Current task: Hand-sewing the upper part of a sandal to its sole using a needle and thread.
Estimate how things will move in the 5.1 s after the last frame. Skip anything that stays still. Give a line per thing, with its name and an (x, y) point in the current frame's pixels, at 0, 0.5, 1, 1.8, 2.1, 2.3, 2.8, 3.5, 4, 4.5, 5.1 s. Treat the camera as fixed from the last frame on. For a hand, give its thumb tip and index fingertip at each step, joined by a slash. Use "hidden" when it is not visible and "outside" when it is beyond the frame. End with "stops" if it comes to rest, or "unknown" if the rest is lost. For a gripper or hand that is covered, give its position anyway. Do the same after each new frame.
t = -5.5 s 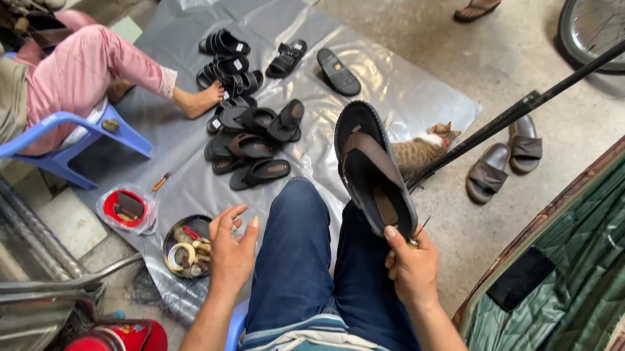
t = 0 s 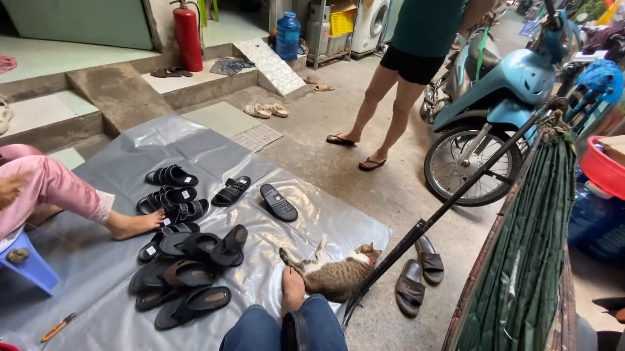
black sandal with brown strap: (295, 333) (295, 333) outside outside outside outside outside (294, 350) (289, 350) (292, 350) (292, 346)

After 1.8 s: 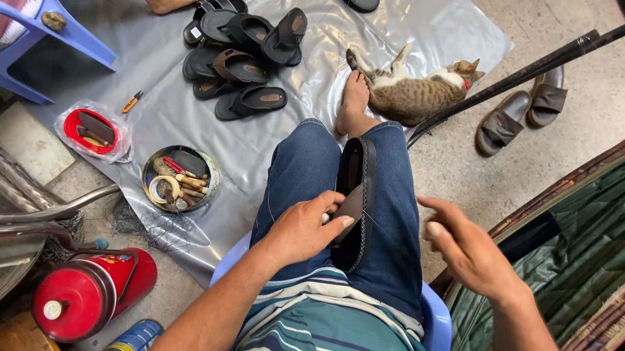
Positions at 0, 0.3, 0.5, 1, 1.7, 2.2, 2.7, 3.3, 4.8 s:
black sandal with brown strap: (353, 205) (352, 203) (354, 200) (352, 199) (357, 193) (351, 191) (355, 193) (357, 192) (359, 198)
wooden-handled stitching awl: hidden (387, 208) (377, 206) (373, 208) hidden hidden hidden hidden hidden
thin sewing thread: hidden (379, 221) (379, 221) (381, 226) (277, 226) (274, 228) (275, 227) (273, 223) hidden
left hand: (347, 221)/(346, 205) (347, 222)/(343, 206) (347, 219)/(344, 208) (345, 220)/(344, 207) (378, 231)/(368, 225) (376, 226)/(367, 226) (380, 227)/(372, 228) (373, 234)/(357, 237) (343, 210)/(369, 184)
right hand: (432, 226)/(418, 201) (391, 222)/(379, 202) (385, 218)/(370, 203) (386, 216)/(369, 206) (399, 224)/(378, 206) (390, 215)/(373, 205) (388, 214)/(377, 209) (384, 217)/(380, 210) (385, 220)/(371, 206)

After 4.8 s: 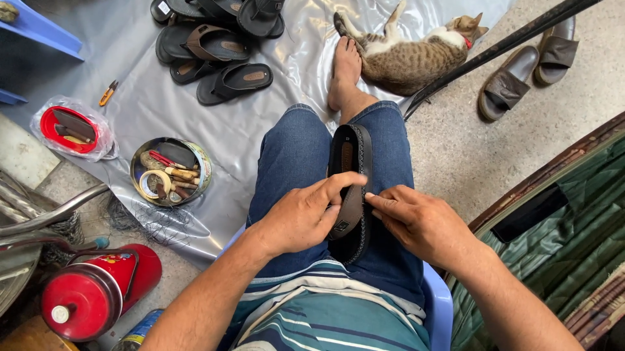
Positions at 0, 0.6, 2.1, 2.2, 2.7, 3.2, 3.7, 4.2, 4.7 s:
wooden-handled stitching awl: hidden (406, 195) (600, 186) (623, 184) (400, 211) (404, 205) (404, 207) (405, 207) (440, 176)
thin sewing thread: hidden (378, 208) (364, 208) (388, 202) (369, 205) (368, 204) (369, 204) (367, 203) (311, 200)
left hand: (334, 207)/(359, 178) (334, 206)/(359, 190) (353, 230)/(354, 225) (348, 226)/(357, 217) (330, 212)/(335, 203) (252, 164)/(270, 190) (339, 206)/(351, 179) (342, 193)/(352, 178) (174, 144)/(198, 144)
right hand: (380, 213)/(364, 198) (439, 218)/(405, 192) outside outside/(624, 139) (376, 204)/(373, 202) (378, 199)/(377, 197) (374, 205)/(375, 202) (376, 203)/(376, 202) (434, 177)/(435, 148)

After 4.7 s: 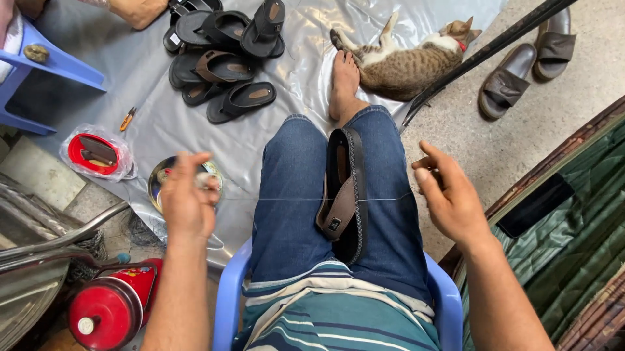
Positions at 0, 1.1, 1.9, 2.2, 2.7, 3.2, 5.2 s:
wooden-handled stitching awl: (430, 171) (367, 198) hidden hidden hidden hidden hidden
thin sewing thread: (308, 200) hidden hidden (320, 210) hidden hidden hidden
left hand: (182, 154)/(204, 154) (345, 211)/(339, 204) (348, 214)/(345, 203) (302, 216)/(307, 214) (334, 195)/(337, 192) (323, 196)/(324, 181) unknown
right hand: (423, 172)/(423, 145) (381, 204)/(359, 198) (374, 208)/(363, 200) (372, 206)/(361, 198) (372, 208)/(360, 197) (368, 210)/(362, 199) unknown

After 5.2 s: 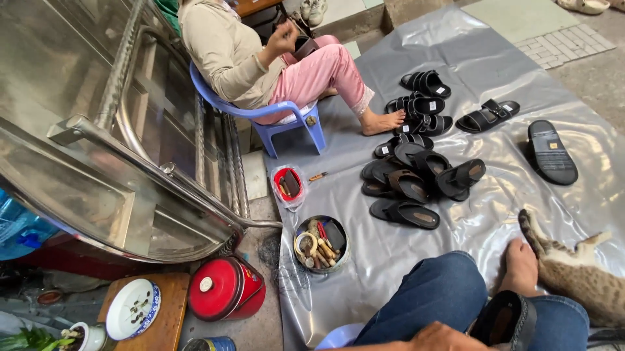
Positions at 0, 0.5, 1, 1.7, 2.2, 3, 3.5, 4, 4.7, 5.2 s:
black sandal with brown strap: hidden hidden outside (489, 347) (492, 345) (494, 349) (494, 349) (494, 350) (493, 347) (490, 336)
thin sewing thread: hidden hidden hidden outside outside outside outside hidden hidden (403, 330)

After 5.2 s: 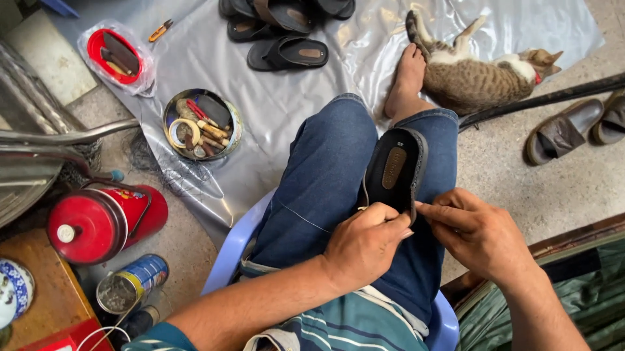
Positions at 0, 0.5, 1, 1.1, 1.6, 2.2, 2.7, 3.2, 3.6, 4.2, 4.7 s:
black sandal with brown strap: (391, 187) (387, 184) (395, 184) (409, 190) (442, 205) (417, 207) (418, 207) (418, 207) (430, 212) (426, 210) (418, 209)
wooden-handled stitching awl: hidden hidden hidden hidden hidden (442, 220) (440, 221) (445, 212) (464, 222) hidden hidden
thin sewing thread: (303, 216) (298, 214) (305, 213) (317, 221) (346, 214) (415, 208) (425, 217) (434, 224) (446, 228) (440, 225) (445, 236)
left hand: (408, 232)/(412, 219) (403, 231)/(407, 219) (411, 226)/(420, 213) (425, 236)/(433, 223) (457, 252)/(458, 234) (389, 202)/(384, 208) (403, 203)/(402, 186) (399, 202)/(441, 200) (437, 236)/(449, 205) (420, 240)/(431, 235) (416, 238)/(422, 235)
right hand: (433, 223)/(417, 207) (428, 218)/(412, 203) (420, 214)/(417, 207) (436, 221)/(433, 213) (473, 238)/(472, 229) (448, 231)/(440, 219) (443, 231)/(437, 216) (475, 247)/(444, 208) (489, 253)/(463, 217) (441, 237)/(439, 232) (519, 234)/(510, 240)

